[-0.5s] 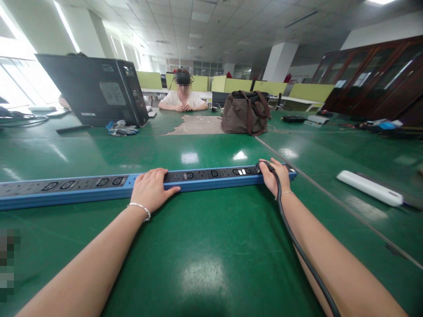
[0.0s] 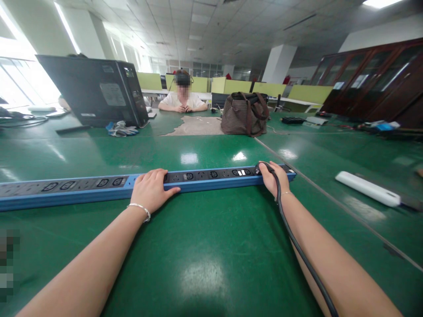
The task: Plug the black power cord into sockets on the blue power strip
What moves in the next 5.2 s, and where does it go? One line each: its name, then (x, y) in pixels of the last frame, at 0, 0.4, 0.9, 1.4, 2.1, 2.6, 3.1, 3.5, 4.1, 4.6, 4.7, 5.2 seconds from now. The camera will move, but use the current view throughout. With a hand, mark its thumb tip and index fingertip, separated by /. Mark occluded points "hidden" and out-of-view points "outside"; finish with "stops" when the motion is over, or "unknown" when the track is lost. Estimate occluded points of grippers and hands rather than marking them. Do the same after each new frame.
black power cord: (291, 233) (288, 234) (285, 234) (286, 236) (285, 234) (285, 235) (300, 233) (288, 233) (261, 234) (254, 236) stops
right hand: (262, 165)/(257, 165) (258, 167)/(256, 164) (258, 168)/(257, 163) (257, 169)/(258, 163) (258, 168)/(257, 164) (259, 167)/(256, 166) (281, 160)/(271, 160) (260, 161)/(254, 161) (229, 164)/(226, 165) (225, 169)/(226, 166) stops

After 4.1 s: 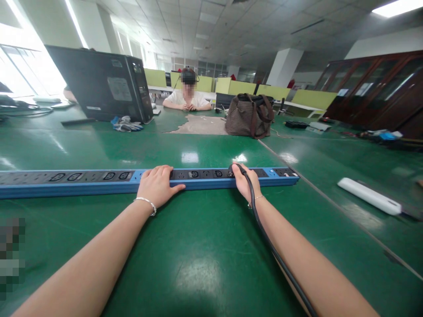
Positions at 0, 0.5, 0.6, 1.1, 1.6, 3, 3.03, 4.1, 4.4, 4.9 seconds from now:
black power cord: (264, 234) (257, 236) (253, 236) (254, 237) (254, 236) (216, 235) (211, 235) (191, 236) (200, 236) (195, 235)
left hand: (183, 184)/(173, 169) (184, 185)/(173, 169) (184, 185)/(173, 169) (183, 184)/(173, 169) (183, 184)/(173, 169) (183, 184)/(173, 170) (182, 183)/(174, 170) (176, 177)/(174, 172) (180, 182)/(173, 170) (179, 180)/(173, 170)
right hand: (234, 164)/(231, 165) (230, 169)/(231, 166) (230, 170)/(231, 165) (229, 170)/(230, 167) (229, 171)/(230, 167) (190, 164)/(188, 164) (187, 164)/(185, 164) (177, 168)/(179, 167) (180, 165)/(182, 165) (179, 165)/(183, 167)

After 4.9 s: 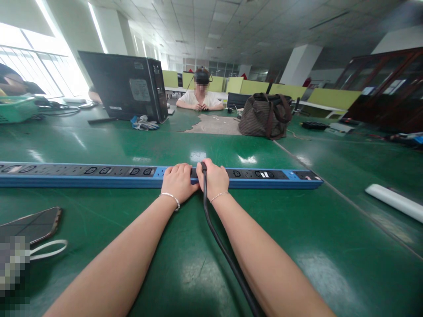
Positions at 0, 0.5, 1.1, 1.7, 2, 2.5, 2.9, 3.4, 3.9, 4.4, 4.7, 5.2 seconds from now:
black power cord: (214, 233) (205, 233) (216, 233) (210, 233) (206, 233) (203, 233) (205, 234) (204, 235) (203, 235) (202, 233) (200, 231) (196, 224)
left hand: (198, 179)/(192, 168) (196, 177)/(192, 169) (200, 182)/(192, 168) (200, 181)/(192, 169) (197, 178)/(192, 169) (196, 178)/(192, 169) (196, 178)/(192, 168) (202, 182)/(205, 164) (200, 174)/(206, 167) (204, 176)/(206, 168) (204, 174)/(206, 168) (194, 164)/(196, 156)
right hand: (199, 164)/(202, 166) (197, 165)/(201, 168) (199, 166)/(203, 166) (197, 167)/(201, 166) (195, 168)/(197, 167) (197, 170)/(200, 169) (197, 171)/(199, 169) (207, 184)/(211, 166) (216, 189)/(215, 170) (216, 186)/(214, 170) stops

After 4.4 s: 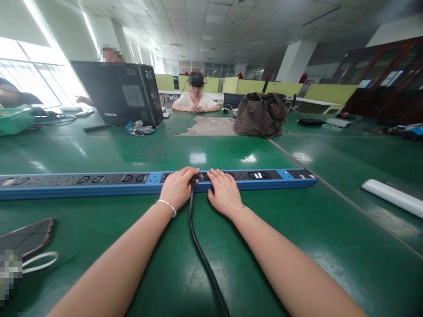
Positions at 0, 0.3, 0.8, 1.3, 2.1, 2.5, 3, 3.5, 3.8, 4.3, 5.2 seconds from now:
black power cord: (195, 238) (194, 236) (188, 229) (133, 246) (140, 249) (138, 244) (140, 242) (140, 240) (138, 236) (153, 236) (179, 235)
left hand: (196, 179)/(199, 171) (196, 178)/(199, 171) (185, 169)/(187, 160) (144, 175)/(144, 166) (152, 180)/(156, 173) (153, 179)/(155, 172) (156, 181)/(156, 175) (154, 180)/(157, 174) (144, 174)/(144, 168) (173, 176)/(175, 167) (191, 177)/(197, 168)

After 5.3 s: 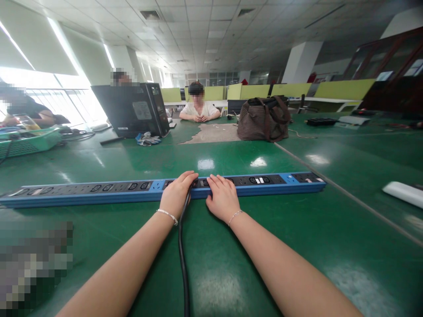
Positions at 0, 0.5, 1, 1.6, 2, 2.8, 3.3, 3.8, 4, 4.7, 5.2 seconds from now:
black power cord: (180, 242) (183, 242) (183, 239) (183, 240) (187, 242) (187, 241) (236, 235) (266, 237) (260, 238) (256, 238) (258, 241)
left hand: (192, 185)/(199, 176) (190, 185)/(197, 178) (186, 191)/(189, 174) (187, 187)/(189, 178) (188, 188)/(189, 178) (190, 189)/(189, 179) (198, 193)/(189, 178) stops
right hand: (210, 194)/(207, 179) (208, 194)/(205, 176) (191, 194)/(187, 182) (190, 186)/(189, 185) (191, 187)/(187, 183) (192, 184)/(187, 179) (234, 168)/(231, 161) (247, 173)/(244, 169) (244, 173)/(241, 168) (241, 175)/(239, 168) (244, 178)/(241, 172)

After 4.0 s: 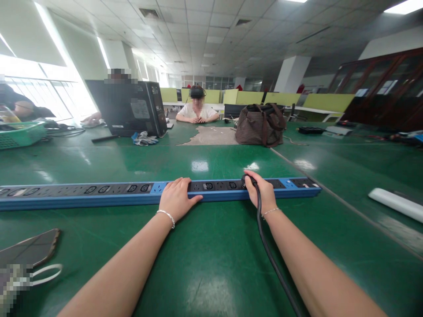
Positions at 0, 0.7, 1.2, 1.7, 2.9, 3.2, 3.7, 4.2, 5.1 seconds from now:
black power cord: (263, 241) (259, 241) (261, 245) (257, 246) (257, 244) (269, 243) (291, 245) (311, 246) (307, 247)

